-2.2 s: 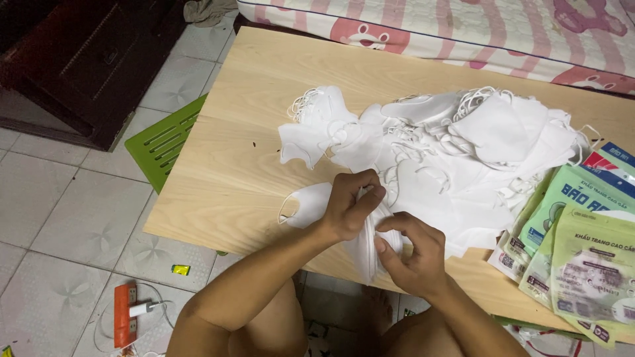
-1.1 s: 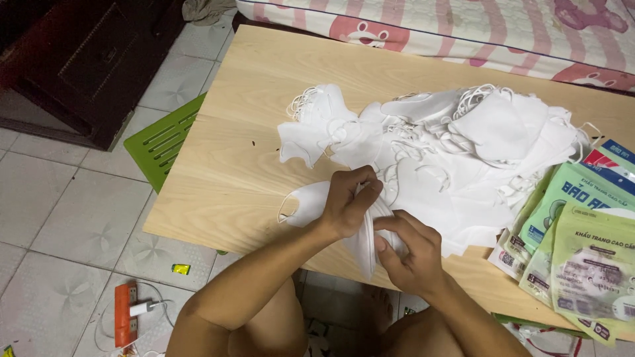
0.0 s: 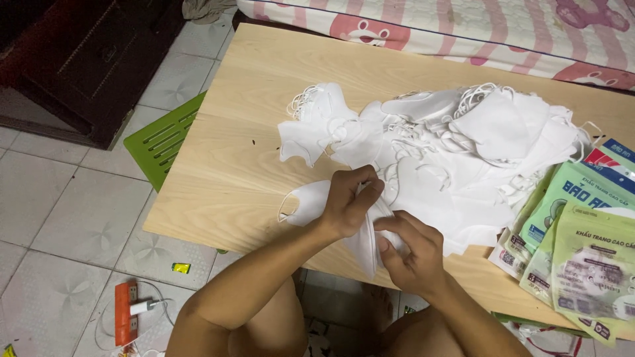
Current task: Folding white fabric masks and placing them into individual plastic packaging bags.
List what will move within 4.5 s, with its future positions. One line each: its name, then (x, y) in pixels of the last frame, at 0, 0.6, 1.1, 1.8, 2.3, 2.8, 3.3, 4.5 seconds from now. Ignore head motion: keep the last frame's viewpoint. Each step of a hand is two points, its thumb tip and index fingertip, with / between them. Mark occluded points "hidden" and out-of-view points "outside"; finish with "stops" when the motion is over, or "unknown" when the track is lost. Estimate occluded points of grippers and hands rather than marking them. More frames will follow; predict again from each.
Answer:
stack of folded white masks: (375, 235) (374, 235) (374, 235) (374, 236) (373, 235) (374, 235) (372, 229) (372, 221)
left hand: (379, 184)/(370, 198) (380, 183)/(368, 198) (381, 181)/(366, 198) (380, 181)/(362, 197) (380, 180)/(363, 199) (380, 181)/(361, 198) (378, 178)/(372, 198) (363, 163)/(366, 187)
right hand: (381, 236)/(374, 227) (377, 231)/(387, 224) (380, 236)/(369, 226) (377, 230)/(386, 228) (383, 241)/(369, 225) (375, 238)/(372, 228) (369, 230)/(378, 238) (372, 222)/(373, 212)

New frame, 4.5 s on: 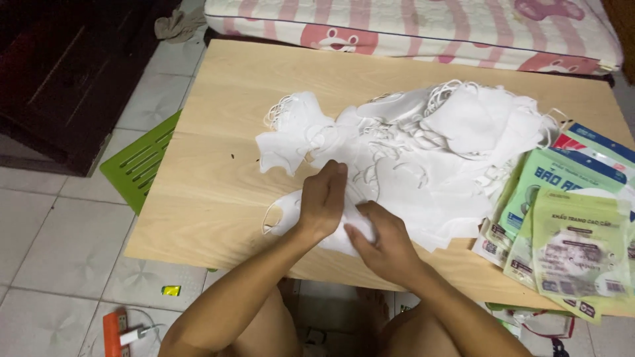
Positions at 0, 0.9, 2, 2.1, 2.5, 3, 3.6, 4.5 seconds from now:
stack of folded white masks: (351, 223) (438, 171) (376, 231) (374, 231) (367, 234) (348, 262) (392, 208) (352, 214)
single white mask: (288, 211) (288, 211) (311, 98) (309, 104) hidden hidden hidden hidden
small bunch of white masks: (291, 131) (291, 131) (291, 131) (303, 129) (319, 110) (456, 110) (479, 121) hidden
left hand: (337, 168)/(343, 191) (337, 192)/(328, 162) (294, 106)/(288, 107) (295, 117)/(276, 108) (320, 116)/(319, 106) (448, 125)/(439, 93) (394, 227)/(397, 192) (358, 216)/(362, 201)
right hand: (351, 224)/(352, 215) (425, 160)/(452, 155) (376, 243)/(374, 234) (374, 244)/(374, 236) (369, 246)/(369, 231) (354, 275)/(372, 267) (386, 220)/(388, 201) (346, 224)/(349, 189)

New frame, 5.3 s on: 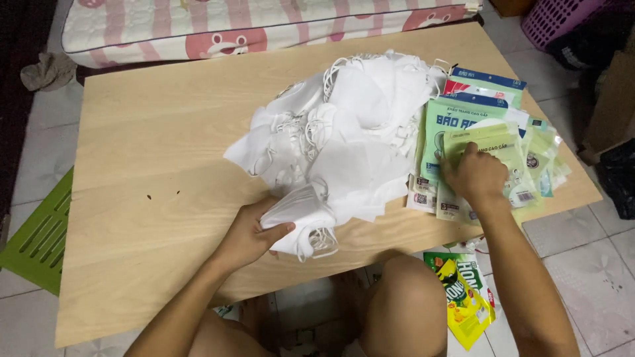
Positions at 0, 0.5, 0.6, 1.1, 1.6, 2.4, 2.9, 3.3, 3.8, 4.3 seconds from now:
stack of folded white masks: (301, 218) (291, 212) (286, 208) (221, 212) (273, 210) (296, 188) (328, 160) (312, 198) (293, 203) (298, 180)
light green plastic mask bag: (491, 167) (494, 172) (476, 168) (252, 162) (246, 174) (246, 174) (266, 173) (243, 171) (246, 161) (234, 158)
left hand: (295, 224)/(298, 208) (284, 218)/(285, 201) (279, 217)/(278, 200) (212, 224)/(202, 192) (269, 213)/(267, 191) (283, 191)/(276, 178) (263, 213)/(260, 195) (241, 189)/(242, 191) (246, 190)/(244, 195) (264, 200)/(269, 199)
right hand: (442, 164)/(471, 157) (462, 171)/(463, 145) (482, 152)/(480, 123) (280, 185)/(281, 187) (272, 214)/(274, 200) (292, 203)/(294, 178) (324, 171)/(333, 149) (313, 201)/(313, 176) (293, 205)/(290, 188) (299, 178)/(308, 163)

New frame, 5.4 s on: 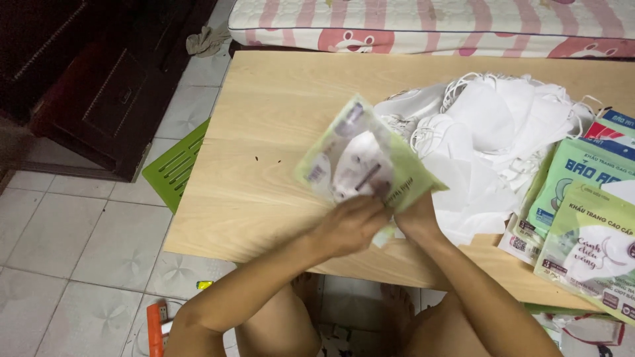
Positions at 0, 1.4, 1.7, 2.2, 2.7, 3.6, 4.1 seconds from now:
stack of folded white masks: (361, 171) (344, 162) (386, 216) (370, 237) (374, 234) (367, 229) (361, 217)
light green plastic mask bag: (367, 167) (361, 146) (397, 194) (372, 221) (375, 217) (370, 216) (361, 200)
left hand: (384, 217)/(386, 217) (346, 175)/(341, 163) (313, 166)/(338, 162) (349, 181)/(355, 199) (358, 192)/(361, 197) (362, 202)/(358, 191) (338, 175)/(342, 173)
right hand: (388, 188)/(392, 175) (405, 175)/(406, 176) (455, 162)/(434, 163) (410, 182)/(404, 192) (402, 187)/(400, 192) (382, 204)/(387, 198) (377, 223)/(375, 210)

